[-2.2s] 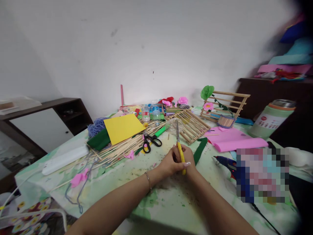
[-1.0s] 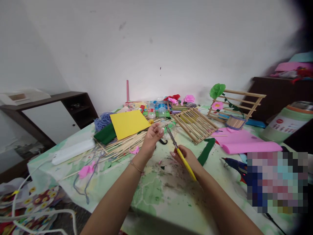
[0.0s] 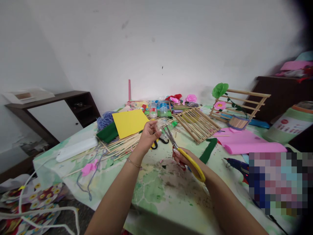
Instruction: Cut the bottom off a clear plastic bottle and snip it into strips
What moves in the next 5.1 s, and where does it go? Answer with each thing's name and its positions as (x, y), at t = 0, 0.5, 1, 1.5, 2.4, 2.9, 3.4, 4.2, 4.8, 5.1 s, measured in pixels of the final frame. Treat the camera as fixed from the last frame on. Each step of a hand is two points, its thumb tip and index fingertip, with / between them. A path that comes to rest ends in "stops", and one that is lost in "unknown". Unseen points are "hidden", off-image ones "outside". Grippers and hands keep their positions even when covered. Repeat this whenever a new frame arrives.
scissors with yellow and red handles: (179, 151) (179, 151) (179, 151) (178, 150) (182, 151) (187, 146) (184, 150) (184, 152) stops
clear plastic bottle piece: (166, 129) (166, 128) (166, 129) (167, 130) (160, 126) (153, 121) (158, 126) (159, 127) stops
left hand: (162, 131)/(157, 122) (161, 130)/(157, 123) (161, 130)/(157, 124) (162, 129)/(161, 130) (154, 128)/(152, 127) (147, 124)/(144, 124) (154, 127)/(152, 125) (155, 130)/(155, 129) stops
right hand: (173, 151)/(178, 159) (173, 150)/(176, 158) (169, 152)/(178, 158) (170, 155)/(179, 158) (174, 156)/(178, 152) (176, 149)/(183, 151) (174, 158)/(187, 159) (177, 155)/(188, 161) (177, 156)/(188, 162) (178, 158)/(190, 164)

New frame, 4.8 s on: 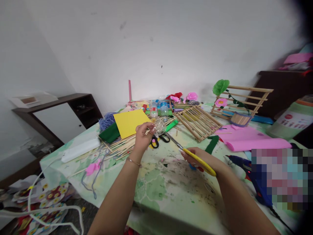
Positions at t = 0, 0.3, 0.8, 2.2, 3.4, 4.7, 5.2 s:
scissors with yellow and red handles: (186, 151) (186, 152) (185, 152) (183, 151) (181, 152) (178, 154) (179, 153)
right hand: (178, 154)/(189, 160) (179, 156)/(191, 162) (175, 157)/(190, 161) (173, 157)/(189, 160) (178, 151)/(181, 162) (172, 153)/(179, 166) (171, 158)/(184, 162)

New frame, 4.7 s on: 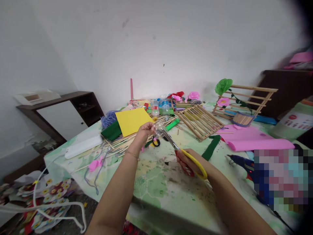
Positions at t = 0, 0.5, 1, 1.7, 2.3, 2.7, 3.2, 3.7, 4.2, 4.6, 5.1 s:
scissors with yellow and red handles: (180, 152) (180, 152) (181, 153) (181, 152) (180, 152) (180, 152) (180, 151) (181, 151) (181, 151) (180, 147) (201, 135)
clear plastic bottle piece: (160, 129) (159, 128) (159, 128) (160, 132) (162, 133) (162, 133) (161, 133) (165, 135) (165, 134) (168, 136) (172, 138)
left hand: (157, 129)/(154, 129) (156, 128)/(153, 129) (157, 130)/(153, 130) (158, 131)/(154, 131) (160, 132)/(157, 133) (159, 130)/(156, 133) (160, 130)/(156, 133) (163, 133)/(160, 136) (165, 133)/(161, 136) (170, 140)/(167, 142) (165, 135)/(163, 137)
right hand: (174, 152)/(180, 164) (172, 156)/(185, 160) (173, 158)/(185, 161) (173, 158)/(185, 161) (172, 155)/(182, 161) (178, 151)/(180, 163) (173, 155)/(182, 163) (172, 153)/(182, 162) (172, 153)/(180, 161) (172, 149)/(180, 159) (189, 134)/(189, 141)

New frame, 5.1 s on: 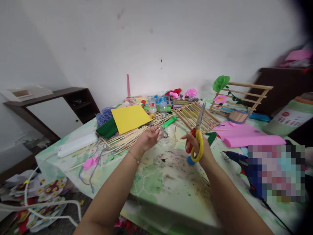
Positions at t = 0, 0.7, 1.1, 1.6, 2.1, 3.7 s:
scissors with yellow and red handles: (198, 132) (205, 132) (206, 134) (203, 138) (200, 134) (177, 146)
clear plastic bottle piece: (168, 135) (176, 137) (177, 136) (176, 136) (172, 131) (166, 129)
left hand: (161, 132)/(159, 134) (168, 130)/(166, 135) (168, 129)/(165, 135) (169, 128)/(165, 133) (160, 124)/(159, 129) (158, 122)/(155, 128)
right hand: (186, 131)/(186, 138) (186, 133)/(193, 135) (187, 132)/(199, 134) (187, 134)/(200, 136) (189, 133)/(188, 138) (175, 148)/(177, 155)

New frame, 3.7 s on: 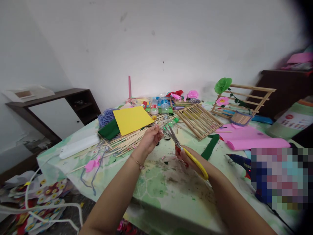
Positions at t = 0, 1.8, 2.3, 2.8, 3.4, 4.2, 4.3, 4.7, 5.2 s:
scissors with yellow and red handles: (181, 148) (183, 146) (183, 148) (183, 145) (184, 146) (189, 142) (189, 142) (191, 141) (193, 141)
clear plastic bottle piece: (169, 131) (169, 126) (169, 127) (170, 127) (169, 127) hidden hidden hidden (188, 120)
left hand: (161, 124)/(158, 129) (171, 134)/(162, 119) (166, 132)/(166, 120) (172, 135)/(167, 120) (172, 135)/(168, 121) (207, 174)/(192, 144) (207, 173)/(192, 144) (206, 170)/(196, 146) (195, 155)/(179, 129)
right hand: (179, 151)/(180, 158) (181, 145)/(179, 156) (184, 144)/(181, 160) (177, 145)/(181, 157) (172, 150)/(184, 157) unknown

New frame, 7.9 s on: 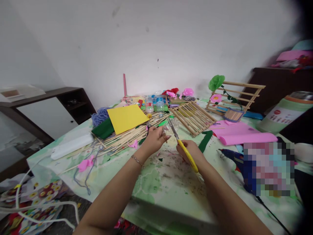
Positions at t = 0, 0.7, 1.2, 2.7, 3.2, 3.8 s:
clear plastic bottle piece: (168, 129) (169, 135) (169, 131) (155, 116) (171, 131) (172, 137)
left hand: (170, 136)/(168, 133) (171, 138)/(169, 137) (170, 138)/(167, 138) (156, 125)/(152, 116) (170, 138)/(169, 128) (174, 139)/(173, 130)
right hand: (178, 149)/(179, 151) (178, 149)/(179, 150) (177, 149)/(179, 151) (181, 145)/(184, 140) (178, 143)/(180, 123) (174, 146)/(174, 129)

